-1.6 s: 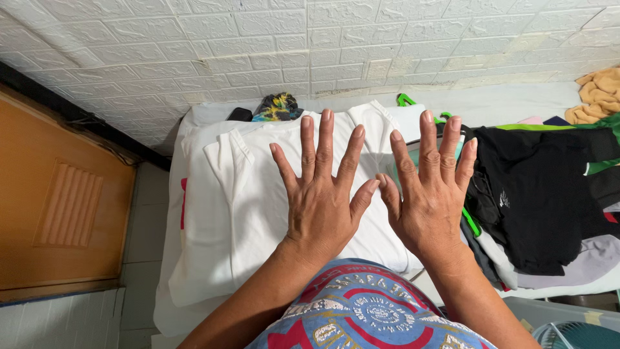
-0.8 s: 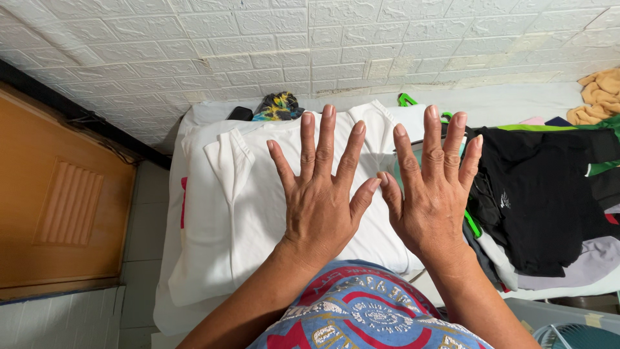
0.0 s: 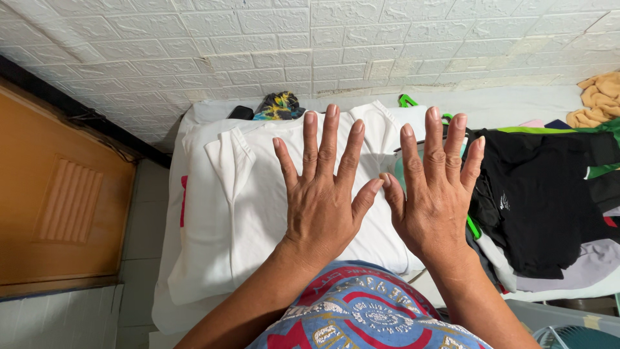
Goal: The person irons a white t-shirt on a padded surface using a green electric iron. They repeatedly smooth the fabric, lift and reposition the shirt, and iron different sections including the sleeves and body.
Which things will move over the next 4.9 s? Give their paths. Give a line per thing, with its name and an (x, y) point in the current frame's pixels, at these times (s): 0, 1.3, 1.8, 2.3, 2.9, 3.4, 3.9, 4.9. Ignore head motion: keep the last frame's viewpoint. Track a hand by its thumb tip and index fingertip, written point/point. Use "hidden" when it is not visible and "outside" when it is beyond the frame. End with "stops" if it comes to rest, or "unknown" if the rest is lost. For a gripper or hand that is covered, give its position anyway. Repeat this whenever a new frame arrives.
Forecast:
white t-shirt: (292, 194) (292, 194) (292, 194) (292, 194) (292, 194) (292, 194) (315, 189) (310, 197)
left hand: (382, 182)/(358, 123) (377, 195)/(360, 142) (377, 196)/(359, 143) (377, 195)/(359, 143) (349, 198)/(333, 156) (276, 214)/(255, 191) (238, 221)/(228, 209) (277, 227)/(269, 201)
right hand: (383, 173)/(406, 126) (378, 187)/(396, 147) (376, 188)/(394, 147) (376, 188)/(392, 147) (371, 195)/(382, 163) (397, 226)/(401, 211) (403, 228)/(412, 229) (410, 215)/(443, 207)

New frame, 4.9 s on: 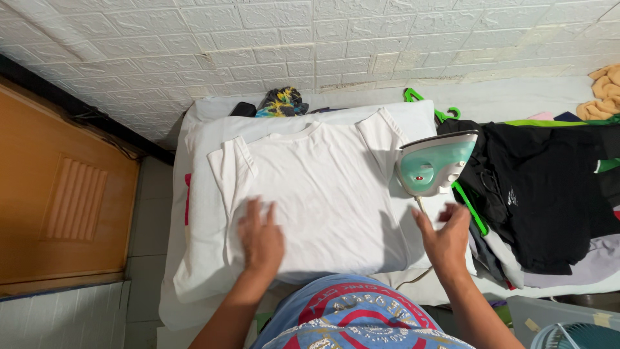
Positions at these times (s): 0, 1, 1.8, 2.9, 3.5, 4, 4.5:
green and white electric iron: (433, 163) (433, 161) (431, 146) (428, 195) (429, 193) (444, 168) (431, 170)
left hand: (280, 228)/(271, 202) (336, 249)/(333, 212) (335, 250)/(332, 214) (335, 251)/(332, 214) (334, 249)/(332, 214) (332, 246)/(331, 213) (393, 195)/(396, 177)
right hand: (415, 215)/(448, 206) (426, 165)/(440, 167) (425, 149)/(442, 150) (430, 202)/(450, 170) (430, 182)/(447, 188) (492, 154)/(461, 172) (484, 158)/(458, 171)

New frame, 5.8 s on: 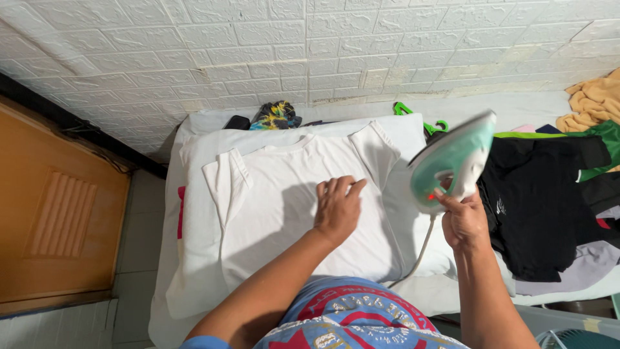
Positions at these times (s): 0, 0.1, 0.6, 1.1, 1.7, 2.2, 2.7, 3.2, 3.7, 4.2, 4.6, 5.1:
white t-shirt: (305, 207) (305, 207) (305, 207) (305, 210) (307, 213) (296, 232) (307, 232) (301, 232) (301, 243) (299, 237) (299, 233) (287, 225)
green and white electric iron: (450, 163) (456, 167) (435, 187) stops
left hand: (360, 199)/(365, 181) (347, 208)/(352, 190) (331, 229)/(329, 206) (239, 227)/(207, 213) (244, 260)/(224, 233) (217, 273)/(211, 265) (326, 174)/(319, 163) (330, 200)/(323, 189) (330, 215)/(334, 205) (287, 210)/(285, 205) (275, 177)/(270, 175) (330, 246)/(334, 233)
right hand: (437, 193)/(449, 178) (435, 199)/(450, 179) (418, 208)/(426, 202) (422, 218)/(451, 212) (393, 241)/(401, 243) (377, 295)/(388, 290) (365, 248)/(378, 251) (337, 200)/(330, 169) (339, 210)/(328, 195) (352, 246)/(368, 234) (377, 234)/(380, 217) (363, 231)/(377, 216)

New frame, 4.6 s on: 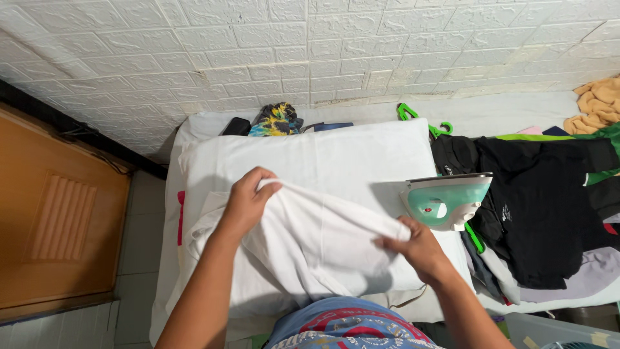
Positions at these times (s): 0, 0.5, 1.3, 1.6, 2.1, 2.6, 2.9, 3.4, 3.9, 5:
white t-shirt: (302, 242) (289, 234) (290, 236) (291, 237) (289, 233) stops
green and white electric iron: (445, 202) (445, 202) (445, 202) (445, 202) (445, 202) (445, 202) (445, 202) (447, 195) (369, 257) (328, 222)
left hand: (278, 187)/(273, 184) (334, 254)/(338, 242) (325, 260)/(336, 243) (339, 247)/(340, 244) (346, 233)/(352, 224) (346, 237)/(352, 206) (355, 250)/(352, 192) (362, 284)/(371, 248) (323, 257)/(319, 245) (302, 245)/(306, 238)
right hand: (382, 243)/(385, 225) (368, 238)/(381, 223) (367, 240)/(379, 243) (383, 243)/(396, 246) (371, 200)/(375, 185) (355, 217)/(354, 198) (375, 241)/(380, 223) (432, 225)/(443, 215) (377, 259)/(385, 243) (339, 228)/(353, 217)

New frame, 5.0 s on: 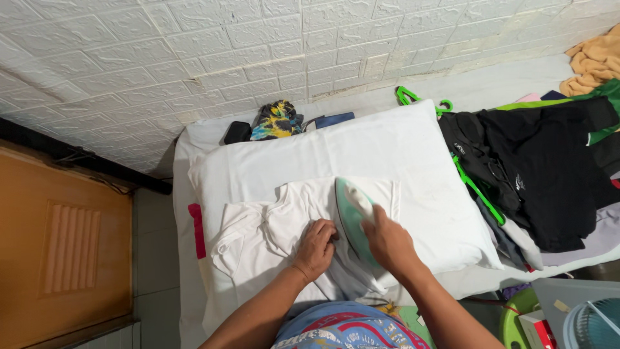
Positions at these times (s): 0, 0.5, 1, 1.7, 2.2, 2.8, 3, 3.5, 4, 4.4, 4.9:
green and white electric iron: (359, 219) (403, 216) (385, 202) (351, 196) (359, 200) (383, 200) (402, 228) (371, 204) (369, 232) (380, 209) (404, 220)
left hand: (328, 244)/(332, 237) (333, 239)/(334, 233) (293, 190)/(282, 187) (283, 183)/(275, 185) (285, 182)/(275, 179) (287, 182)/(275, 181) (285, 184)/(277, 179) (286, 182)/(277, 183) stops
right hand: (364, 223)/(376, 210) (413, 214)/(421, 199) (386, 199)/(397, 183) (349, 191)/(357, 176) (358, 200)/(365, 184) (382, 191)/(397, 183) (406, 223)/(421, 220) (372, 188)/(382, 201) (369, 229)/(383, 230) (382, 197)/(394, 198) (403, 218)/(415, 208)

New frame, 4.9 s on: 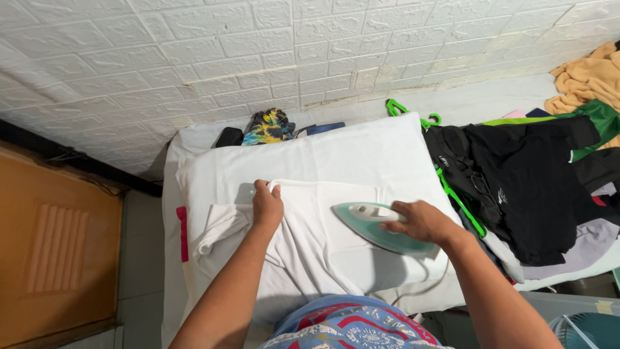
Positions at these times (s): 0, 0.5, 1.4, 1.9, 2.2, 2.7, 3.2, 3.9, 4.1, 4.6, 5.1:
white t-shirt: (294, 238) (298, 241) (300, 239) (296, 240) (296, 240) (304, 242) (308, 233) (333, 94) (351, 111) (315, 138) (298, 78)
green and white electric iron: (383, 228) (322, 208) (364, 246) (376, 210) (436, 218) (435, 184) (436, 187) (453, 203) stops
left hand: (277, 184)/(267, 184) (271, 187)/(262, 183) (269, 193)/(262, 183) (269, 194)/(263, 183) (290, 187)/(281, 179) (321, 208)/(315, 202) (336, 153)/(342, 167) (268, 57)/(322, 14) (273, 84)/(340, 53) (204, 119)/(258, 84) (108, 86)/(147, 46)
right hand: (383, 226)/(395, 217) (320, 204)/(334, 195) (364, 237)/(382, 240) (379, 198)/(394, 198) (437, 207)/(445, 205) (423, 211)/(435, 184) (423, 211)/(428, 202) (372, 241)/(370, 242) (342, 218)/(338, 210) (371, 185)/(345, 178) (380, 59)/(369, 32)

